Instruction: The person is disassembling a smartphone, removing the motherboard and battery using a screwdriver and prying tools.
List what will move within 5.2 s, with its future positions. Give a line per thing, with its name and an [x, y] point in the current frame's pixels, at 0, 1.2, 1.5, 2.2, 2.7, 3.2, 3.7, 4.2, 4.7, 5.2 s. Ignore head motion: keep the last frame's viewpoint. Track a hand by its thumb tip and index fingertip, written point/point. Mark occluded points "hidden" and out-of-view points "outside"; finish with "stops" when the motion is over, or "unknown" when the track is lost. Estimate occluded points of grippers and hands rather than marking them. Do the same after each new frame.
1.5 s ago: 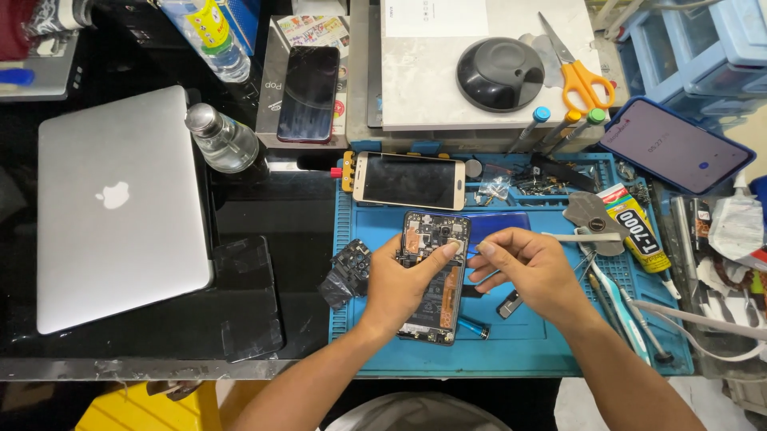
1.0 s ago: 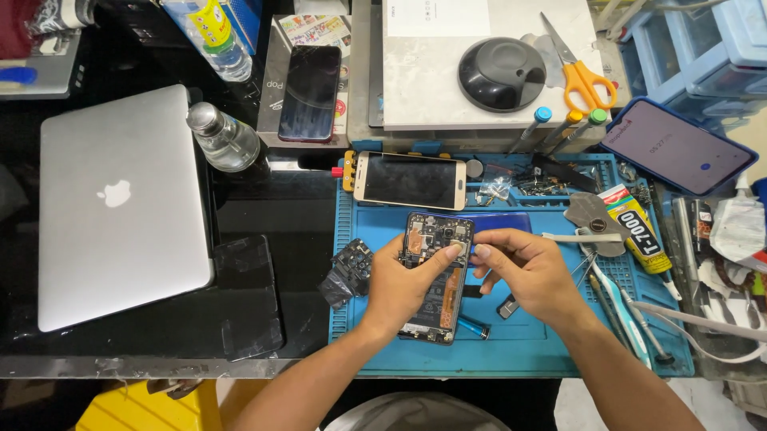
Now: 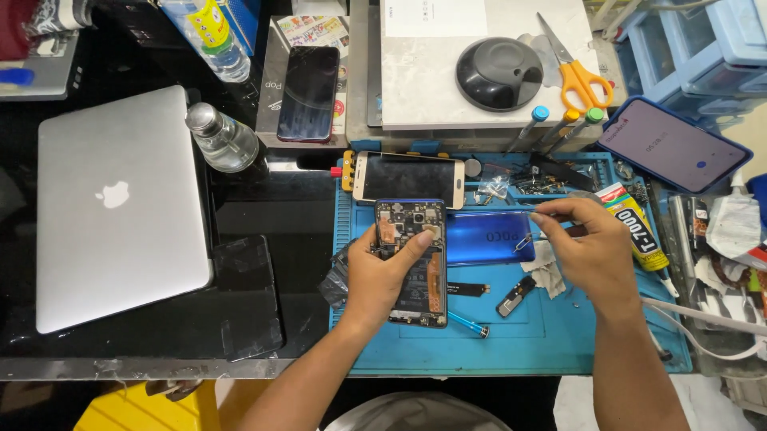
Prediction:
opened phone frame with battery: [412, 263] [420, 256] [442, 273] [445, 292] [448, 292] [445, 286] [442, 291] [441, 300] [441, 304] [438, 308]
phone motherboard: [411, 223] [418, 217] [448, 231] [450, 258] [454, 260] [449, 254] [445, 256] [448, 263] [458, 251] [470, 242]
small SIM card tray: [526, 214] [539, 217] [540, 218] stops
left hand: [430, 235]/[424, 226] [434, 244]/[425, 227] [454, 264]/[451, 237] [456, 283]/[461, 261] [450, 286]/[456, 269] [446, 283]/[453, 256] [452, 279]/[451, 261] [456, 288]/[453, 255] [451, 288]/[446, 251] [444, 290]/[429, 244]
right hand: [535, 219]/[536, 209] [550, 222]/[547, 212] [533, 215]/[532, 200] [453, 286]/[459, 258] [449, 290]/[459, 262] [443, 295]/[452, 263] [459, 292]/[452, 266] [475, 273]/[460, 248] [480, 262]/[472, 239] [492, 248]/[490, 219]

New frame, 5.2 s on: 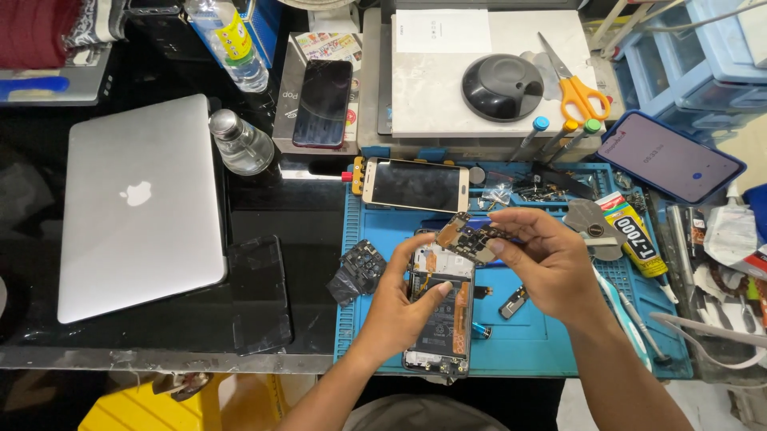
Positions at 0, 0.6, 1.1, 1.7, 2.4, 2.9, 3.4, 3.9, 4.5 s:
opened phone frame with battery: [441, 303] [448, 313] [447, 311] [444, 300] [399, 275] [409, 279] [422, 282] [436, 289] [435, 289]
phone motherboard: [472, 239] [461, 262] [457, 264] [453, 255] [482, 232] [478, 234] [476, 234] stops
left hand: [448, 285]/[434, 242] [446, 277]/[444, 284] [440, 271]/[441, 285] [428, 265]/[429, 267] [391, 268]/[343, 220] [402, 268]/[354, 227] [415, 273]/[369, 230] [432, 280]/[386, 228] [430, 281]/[385, 227]
right hand: [493, 246]/[492, 219] [483, 264]/[473, 235] [486, 262]/[475, 235] [479, 266]/[471, 231] [499, 232]/[492, 213] [493, 229]/[485, 211] [489, 238]/[486, 214] [480, 257]/[452, 243] [471, 264]/[463, 259]

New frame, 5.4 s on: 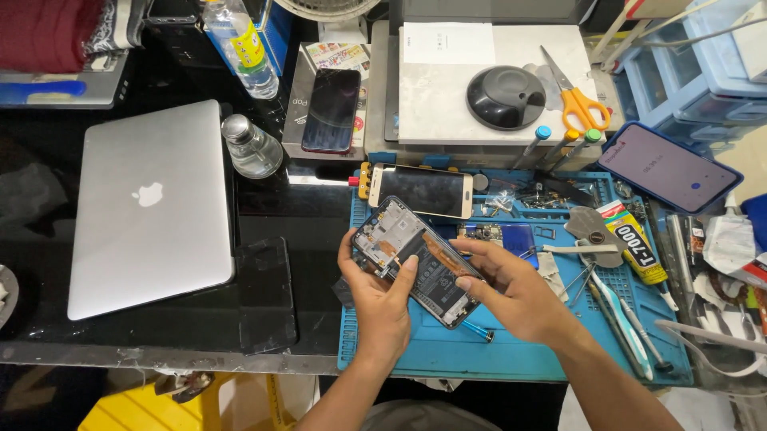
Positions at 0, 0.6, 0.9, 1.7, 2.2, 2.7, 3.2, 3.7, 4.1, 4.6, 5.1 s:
opened phone frame with battery: [419, 262] [452, 275] [461, 295] [462, 295] [450, 279] [457, 285] [458, 296] [438, 264] [434, 255] [437, 256] [451, 265]
left hand: [409, 259]/[356, 230] [368, 260]/[399, 250] [405, 271]/[428, 261] [448, 295]/[452, 274] [444, 287]/[435, 261] [446, 290]/[437, 254] [438, 275]/[447, 271] [410, 256]/[416, 253] [412, 260]/[409, 248] [414, 264]/[410, 244] [395, 258]/[409, 263]
right hand: [462, 281]/[451, 242] [497, 258]/[472, 245] [493, 264]/[466, 260] [507, 252]/[499, 222] [493, 266]/[490, 222] [491, 262]/[491, 215] [489, 268]/[484, 217] [494, 277]/[486, 238] [476, 281]/[483, 254] [493, 279]/[498, 231] [501, 279]/[489, 247]

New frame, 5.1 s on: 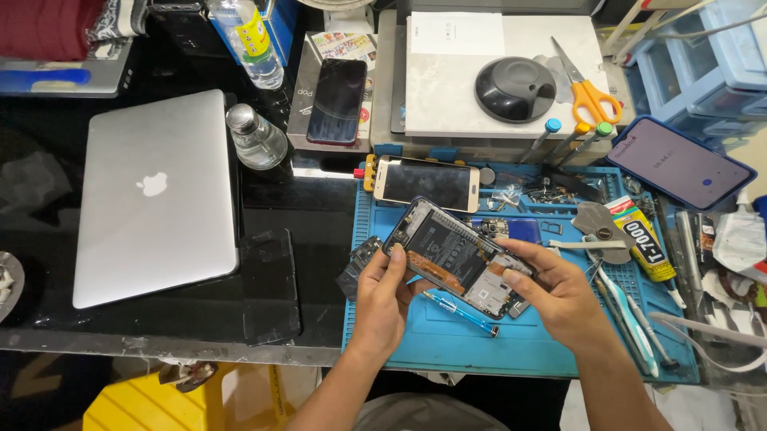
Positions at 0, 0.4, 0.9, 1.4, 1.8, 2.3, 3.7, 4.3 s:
opened phone frame with battery: [458, 260] [485, 312] [455, 253] [440, 251] [431, 255] [435, 258] [443, 261] [450, 264]
left hand: [401, 252]/[415, 257] [445, 303]/[468, 300] [454, 286]/[449, 255] [460, 283]/[442, 250] [456, 280]/[437, 252] [457, 281]/[438, 251] [464, 279]/[445, 251] [471, 285]/[448, 249]
right hand: [508, 275]/[497, 243] [523, 272]/[492, 257] [506, 273]/[508, 262] [478, 285]/[479, 267] [469, 283]/[474, 271] [491, 271]/[489, 268] [478, 278]/[483, 260] [494, 259]/[490, 261]

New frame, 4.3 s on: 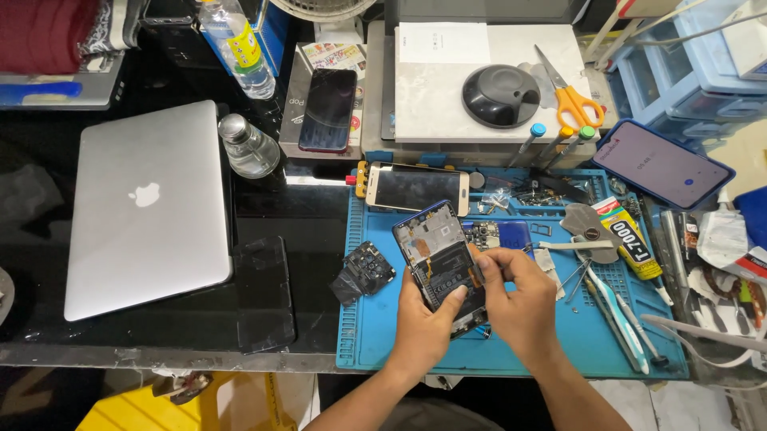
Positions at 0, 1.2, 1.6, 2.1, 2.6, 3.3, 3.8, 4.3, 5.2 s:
opened phone frame with battery: [441, 266] [439, 257] [437, 257] [437, 259] [436, 260] [439, 263] [459, 266] [459, 317] [473, 276]
left hand: [462, 285]/[439, 251] [459, 278]/[442, 247] [460, 278]/[443, 249] [460, 281]/[439, 249] [459, 281]/[431, 245] [461, 282]/[447, 262] [452, 307]/[469, 274] [474, 274]/[481, 232] [477, 292]/[483, 226]
right hand: [484, 260]/[481, 262] [478, 274]/[483, 268] [484, 273]/[486, 263] [481, 273]/[484, 263] [489, 266]/[485, 264] [499, 275]/[495, 272] [513, 261]/[507, 259] [485, 277]/[485, 282] [471, 265]/[478, 279]

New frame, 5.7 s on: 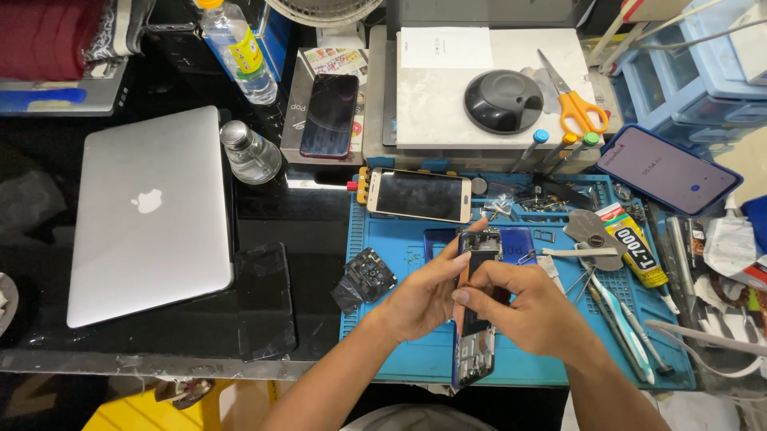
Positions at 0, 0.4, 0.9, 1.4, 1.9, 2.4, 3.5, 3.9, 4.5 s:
opened phone frame with battery: [476, 306] [477, 322] [476, 349] [468, 355] [469, 361] [472, 384] [481, 322] [481, 309] [476, 317]
left hand: [466, 258]/[486, 221] [467, 267]/[482, 232] [469, 324]/[493, 264] [464, 342]/[484, 287] [466, 361]/[491, 302] [483, 406]/[499, 350] [442, 283]/[442, 236] [439, 285]/[429, 232] [442, 280]/[428, 227]
right hand: [458, 293]/[463, 316] [467, 298]/[475, 319] [466, 339]/[486, 359] [461, 355]/[477, 375] [462, 375]/[482, 393] outside [510, 309]/[495, 289] [524, 292]/[507, 277] [498, 315]/[489, 295]

